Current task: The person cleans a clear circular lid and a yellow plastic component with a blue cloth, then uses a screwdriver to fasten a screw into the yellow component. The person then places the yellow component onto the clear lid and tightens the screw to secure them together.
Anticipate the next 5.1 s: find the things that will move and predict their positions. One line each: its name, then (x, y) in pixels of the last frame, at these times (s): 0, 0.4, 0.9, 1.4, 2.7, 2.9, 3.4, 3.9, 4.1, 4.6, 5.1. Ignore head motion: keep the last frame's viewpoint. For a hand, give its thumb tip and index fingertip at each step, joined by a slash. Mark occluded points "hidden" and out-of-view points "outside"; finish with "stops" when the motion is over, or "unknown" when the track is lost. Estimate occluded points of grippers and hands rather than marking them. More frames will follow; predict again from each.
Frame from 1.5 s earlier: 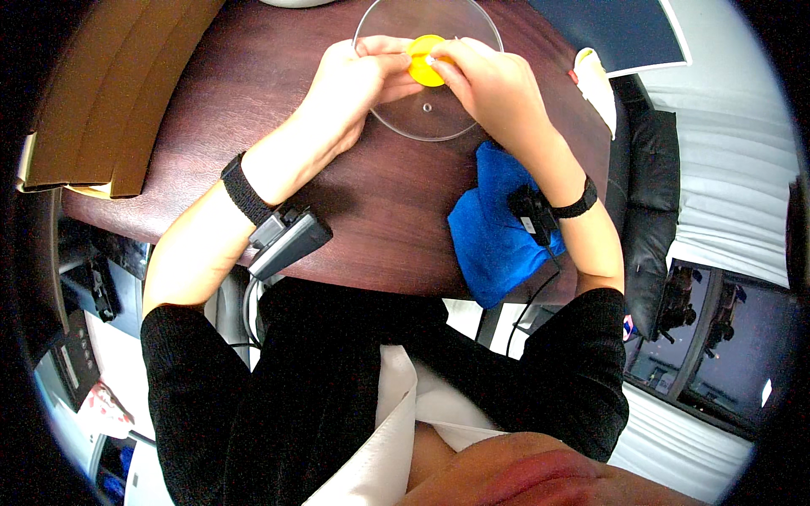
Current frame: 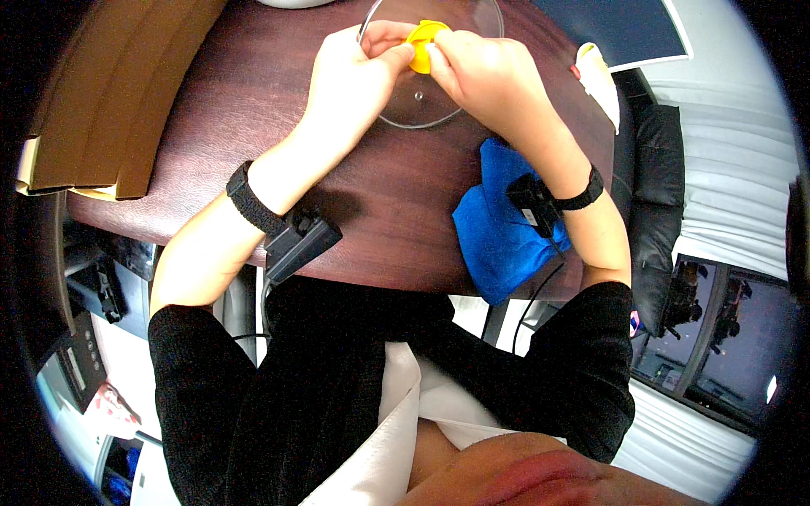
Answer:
clear round lid with yellow knob: (429, 53) (424, 45) (410, 35) (396, 10) (374, 10) (375, 12) (375, 17) (363, 9) outside outside outside
screwdriver with white and grey handle: hidden hidden (497, 99) (607, 38) (505, 23) (509, 21) (506, 22) (466, 61) (444, 71) (482, 13) (495, 7)
small metal screw: (429, 47) (426, 43) (412, 28) (398, 5) (376, 7) (377, 8) (378, 13) (366, 4) outside outside outside
left hand: (410, 46)/(415, 35) (404, 42)/(408, 25) (387, 30)/(393, 17) (371, 12)/outside (351, 10)/(356, 0) (351, 10)/(357, 1) (351, 14)/(360, 4) (342, 9)/outside (338, 1)/outside outside outside
right hand: (427, 60)/(447, 55) (432, 43)/(436, 74) (496, 118)/(515, 109) (602, 44)/(603, 57) (521, 38)/(529, 27) (525, 44)/(529, 24) (526, 43)/(531, 27) (467, 75)/(486, 74) (436, 79)/(458, 89) (485, 16)/(493, 25) (500, 15)/(513, 4)

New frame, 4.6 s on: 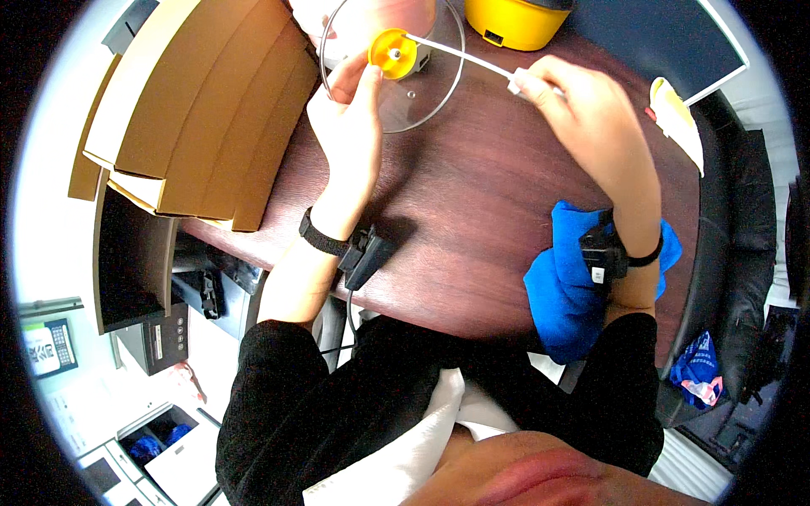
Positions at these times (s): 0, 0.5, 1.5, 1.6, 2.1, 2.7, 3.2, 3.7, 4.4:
clear round lid with yellow knob: (394, 59) (406, 67) (410, 68) (410, 68) (411, 69) (370, 47) (373, 46) (384, 47) (389, 45)
screwdriver with white and grey handle: (519, 82) (528, 73) (529, 74) (530, 73) (527, 75) (464, 120) (494, 96) (505, 85) (519, 81)
small metal screw: (395, 53) (409, 61) (413, 62) (413, 62) (414, 64) (374, 42) (376, 41) (387, 42) (393, 39)
left hand: (377, 68)/(373, 52) (388, 74)/(383, 58) (392, 77)/(389, 58) (392, 76)/(388, 58) (394, 76)/(387, 59) (357, 62)/(345, 40) (357, 61)/(348, 40) (364, 63)/(354, 41) (370, 61)/(364, 37)
right hand: (519, 87)/(535, 91) (532, 82)/(546, 65) (531, 84)/(550, 67) (531, 83)/(550, 68) (526, 85)/(546, 69) (462, 107)/(465, 147) (488, 101)/(497, 114) (504, 95)/(520, 90) (515, 90)/(528, 85)

